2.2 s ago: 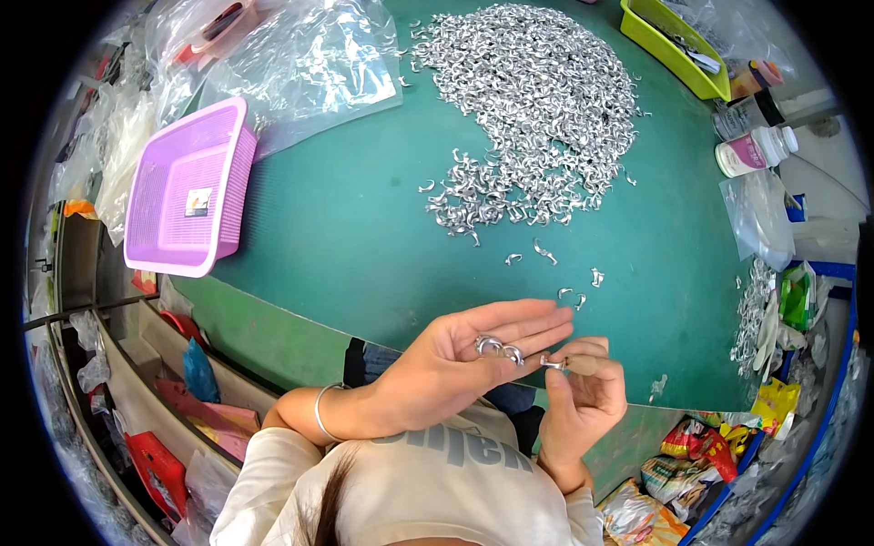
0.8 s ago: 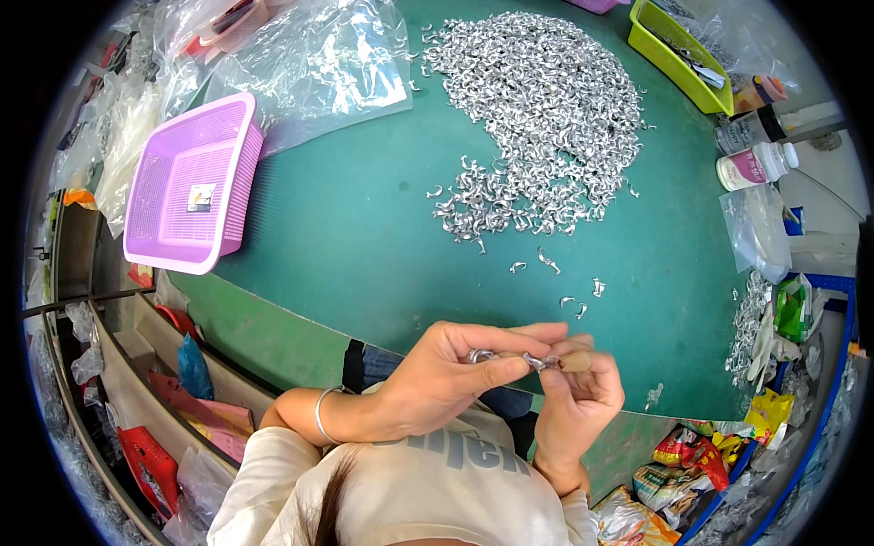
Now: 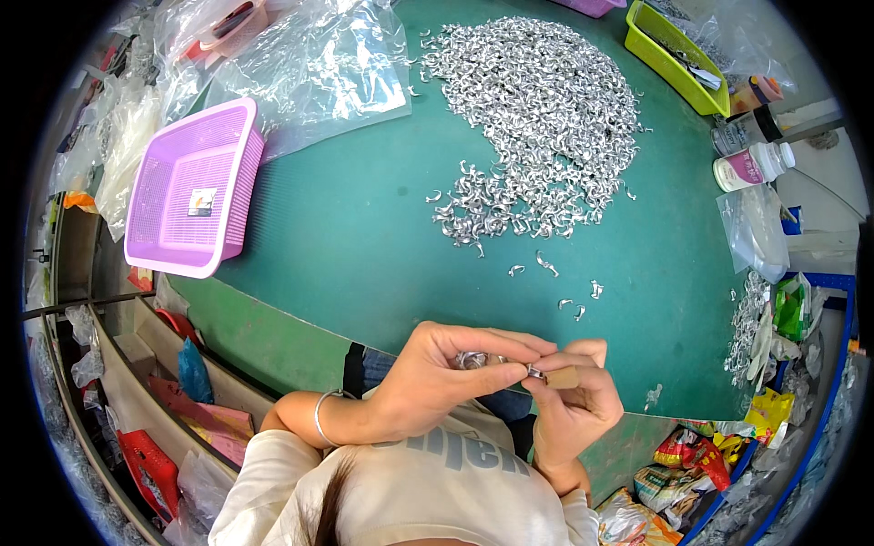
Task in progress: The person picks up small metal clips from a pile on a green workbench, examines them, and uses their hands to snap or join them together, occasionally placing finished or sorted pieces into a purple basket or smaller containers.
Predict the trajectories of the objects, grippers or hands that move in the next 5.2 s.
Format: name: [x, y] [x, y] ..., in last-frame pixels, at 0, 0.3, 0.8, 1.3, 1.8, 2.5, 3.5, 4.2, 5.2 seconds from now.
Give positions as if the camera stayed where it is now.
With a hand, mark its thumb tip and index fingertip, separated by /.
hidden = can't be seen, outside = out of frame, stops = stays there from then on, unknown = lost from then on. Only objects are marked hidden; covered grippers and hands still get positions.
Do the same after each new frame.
handful of silver metal clips: [474, 360] [472, 360] [474, 360] [471, 361] [477, 361] [485, 339] [488, 353] [485, 351] [482, 343]
curved silver metal clip: [564, 303] [564, 303] [564, 303] [564, 303] [564, 303] [564, 303] [545, 356] [537, 359] [553, 346]
left hand: [515, 368]/[533, 359] [514, 369]/[531, 363] [515, 371]/[528, 369] [514, 372]/[527, 370] [513, 370]/[532, 367] [502, 311]/[514, 303] [529, 362]/[544, 347] [524, 369]/[528, 356] [508, 345]/[536, 295]
right hand: [518, 376]/[546, 372] [517, 375]/[545, 374] [519, 375]/[546, 370] [522, 372]/[544, 370] [518, 379]/[534, 379] [572, 316]/[581, 299] [536, 370]/[560, 348] [526, 372]/[539, 355] [541, 358]/[557, 350]

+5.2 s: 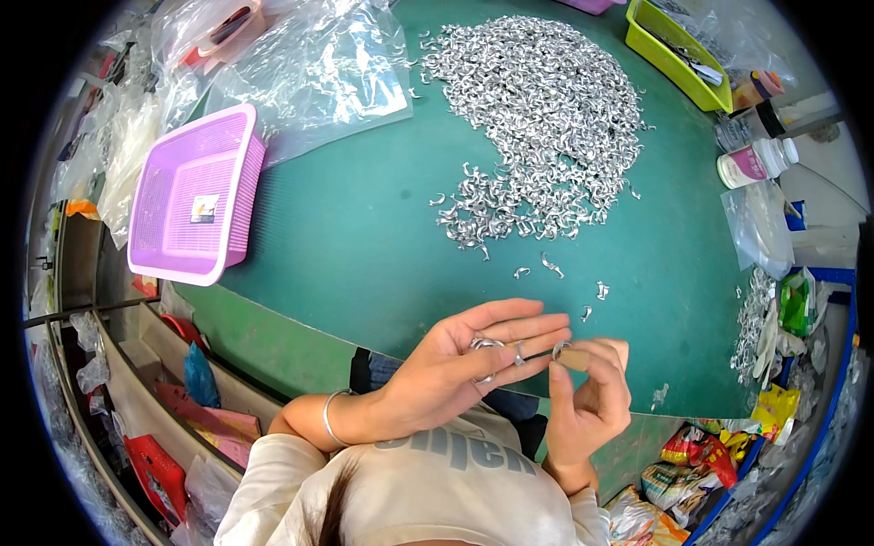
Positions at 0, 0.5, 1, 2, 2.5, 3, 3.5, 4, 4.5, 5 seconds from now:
handful of silver metal clips: [488, 348] [484, 345] [486, 353] [468, 359] [466, 364] [465, 366] [179, 253] [470, 336] [459, 353] [457, 357]
curved silver metal clip: [559, 349] [520, 347] [522, 347] [528, 369] [526, 378] [525, 379] hidden hidden hidden hidden
curved silver metal clip: [556, 269] [556, 269] [556, 269] [556, 269] [556, 269] [556, 269] [556, 269] [530, 339] [529, 369] [525, 372]
left hand: [514, 350]/[541, 299] [513, 348]/[537, 290] [508, 335]/[537, 299] [512, 375]/[521, 364] [512, 384]/[520, 369] [510, 387]/[518, 374] [199, 216]/[196, 206] [516, 354]/[524, 324] [515, 371]/[525, 354] [511, 375]/[525, 355]
right hand: [547, 361]/[562, 354] [523, 360]/[533, 341] [528, 360]/[540, 352] [520, 383]/[533, 361] [521, 384]/[533, 363] [520, 386]/[535, 363] [571, 292]/[581, 272] [532, 347]/[540, 334] [522, 377]/[536, 362] [519, 382]/[536, 368]

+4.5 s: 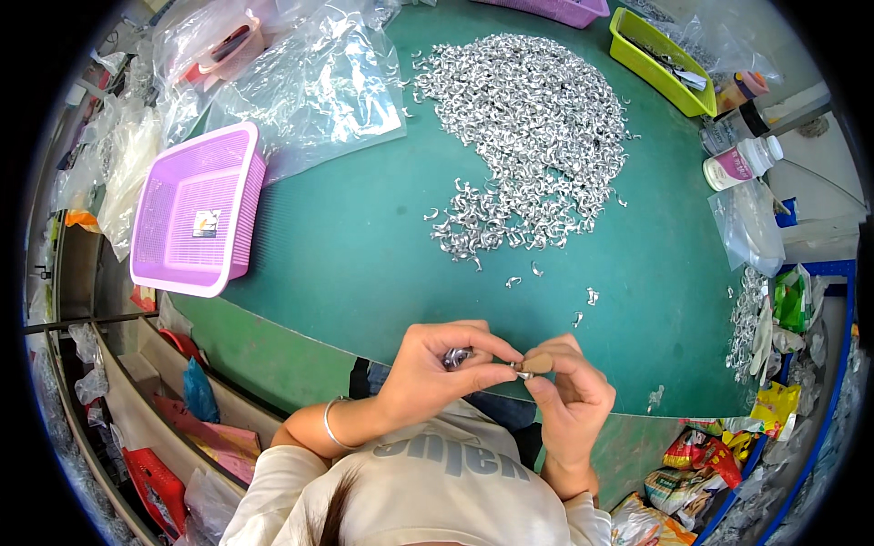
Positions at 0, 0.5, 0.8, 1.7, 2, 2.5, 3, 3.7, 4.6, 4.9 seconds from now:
curved silver metal clip: [523, 373] [519, 375] [522, 373] [515, 361] [512, 348] [512, 351] hidden hidden hidden hidden
curved silver metal clip: [535, 269] [535, 269] [535, 269] [535, 269] [535, 269] [536, 337] [514, 364] [517, 377] [513, 374] [510, 379]
left hand: [508, 374]/[517, 356] [505, 377]/[517, 358] [508, 383]/[520, 361] [504, 375]/[512, 359] [502, 364]/[508, 349] [493, 366]/[501, 348] [502, 364]/[509, 352] [500, 377]/[505, 373] [502, 382]/[511, 367] [500, 384]/[511, 365]
right hand: [515, 379]/[529, 365] [513, 384]/[529, 369] [527, 378]/[525, 362] [533, 346]/[526, 338] [550, 281]/[554, 268] [536, 350]/[542, 333] [515, 372]/[541, 345] [511, 383]/[543, 363] [516, 375]/[539, 366] [511, 384]/[532, 381]

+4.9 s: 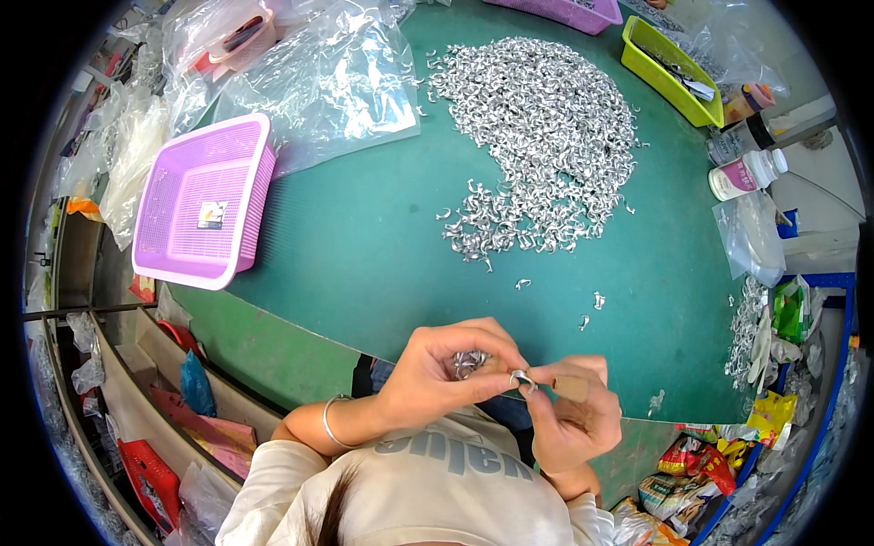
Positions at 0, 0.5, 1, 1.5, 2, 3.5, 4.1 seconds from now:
handful of silver metal clips: [467, 363] [458, 363] [459, 336] [454, 328] [449, 319] [455, 366] [463, 351]
curved silver metal clip: [523, 284] [523, 284] [522, 285] [513, 293] [506, 310] [517, 367] [487, 336]
left hand: [511, 384]/[523, 365] [504, 372]/[514, 355] [478, 306]/[495, 312] [477, 302]/[491, 303] [481, 311]/[487, 303] [499, 373]/[510, 359] [479, 326]/[494, 340]
right hand: [521, 385]/[543, 382] [522, 377]/[543, 372] [531, 293]/[532, 280] [519, 303]/[525, 285] [520, 317]/[526, 297] [515, 374]/[529, 358] [568, 344]/[575, 331]

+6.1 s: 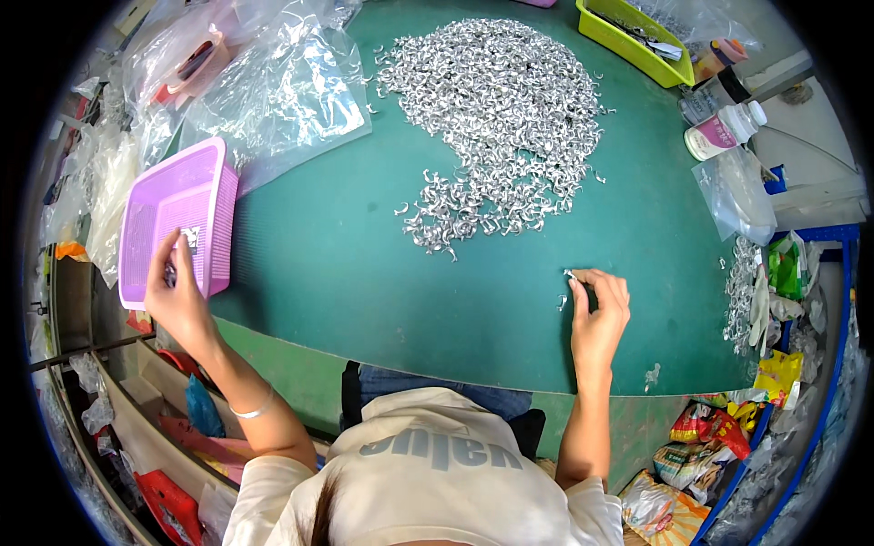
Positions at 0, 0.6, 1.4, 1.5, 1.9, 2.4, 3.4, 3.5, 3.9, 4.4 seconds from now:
handful of silver metal clips: [171, 274] [439, 348] [448, 336] [454, 329] [468, 332] [458, 361] [449, 376] [449, 376] [456, 365] [452, 366]
curved silver metal clip: [569, 274] [496, 350] hidden hidden hidden hidden hidden hidden hidden hidden
curved silver metal clip: [561, 302] [561, 302] [561, 302] [563, 300] [534, 333] [516, 362] [511, 380] [511, 381] [515, 372] [506, 364]
left hand: [187, 239]/[186, 233] [488, 355]/[497, 338] [454, 326]/[465, 325] [459, 321]/[470, 322] [504, 340]/[508, 325] [505, 370]/[512, 352] [498, 385]/[508, 372] [499, 386]/[509, 374] [498, 380]/[498, 343] [497, 385]/[510, 345]
right hand: [575, 287]/[578, 278] [497, 359]/[510, 346] [577, 316]/[584, 292] [567, 314]/[575, 292] [525, 343]/[542, 319] [505, 367]/[521, 350] [494, 386]/[517, 359] [494, 386]/[516, 361] [501, 377]/[523, 364] [502, 374]/[517, 345]

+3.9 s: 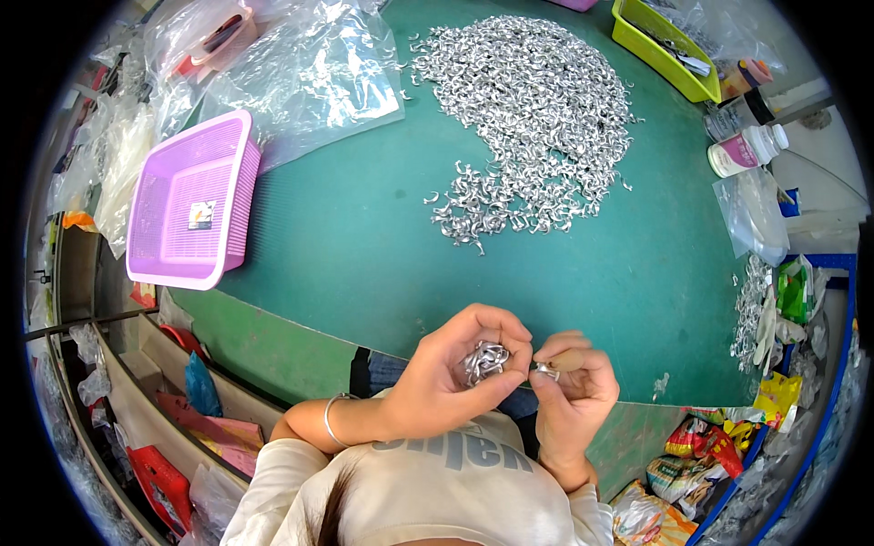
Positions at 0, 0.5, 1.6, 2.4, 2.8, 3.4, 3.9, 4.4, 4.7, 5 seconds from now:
handful of silver metal clips: [485, 360] [479, 360] [433, 321] [437, 319] [437, 301] [447, 324] [451, 333] [450, 355] [455, 329] [439, 315]
curved silver metal clip: hidden hidden hidden hidden [501, 266] [509, 324] [512, 334] [511, 333] hidden hidden
left hand: [526, 377]/[529, 340] [523, 383]/[539, 343] [435, 291]/[436, 311] [452, 286]/[474, 289] [468, 291]/[483, 284] [490, 328]/[496, 316] [492, 341]/[497, 331] [485, 335]/[516, 334] [456, 327]/[480, 329] [449, 284]/[465, 309]
right hand: [525, 375]/[549, 363] [527, 372]/[544, 343] [500, 270]/[513, 230] [532, 254]/[539, 234] [510, 280]/[513, 264] [505, 335]/[520, 315] [504, 345]/[520, 319] [504, 343]/[523, 308] [521, 298]/[530, 277] [494, 234]/[501, 226]

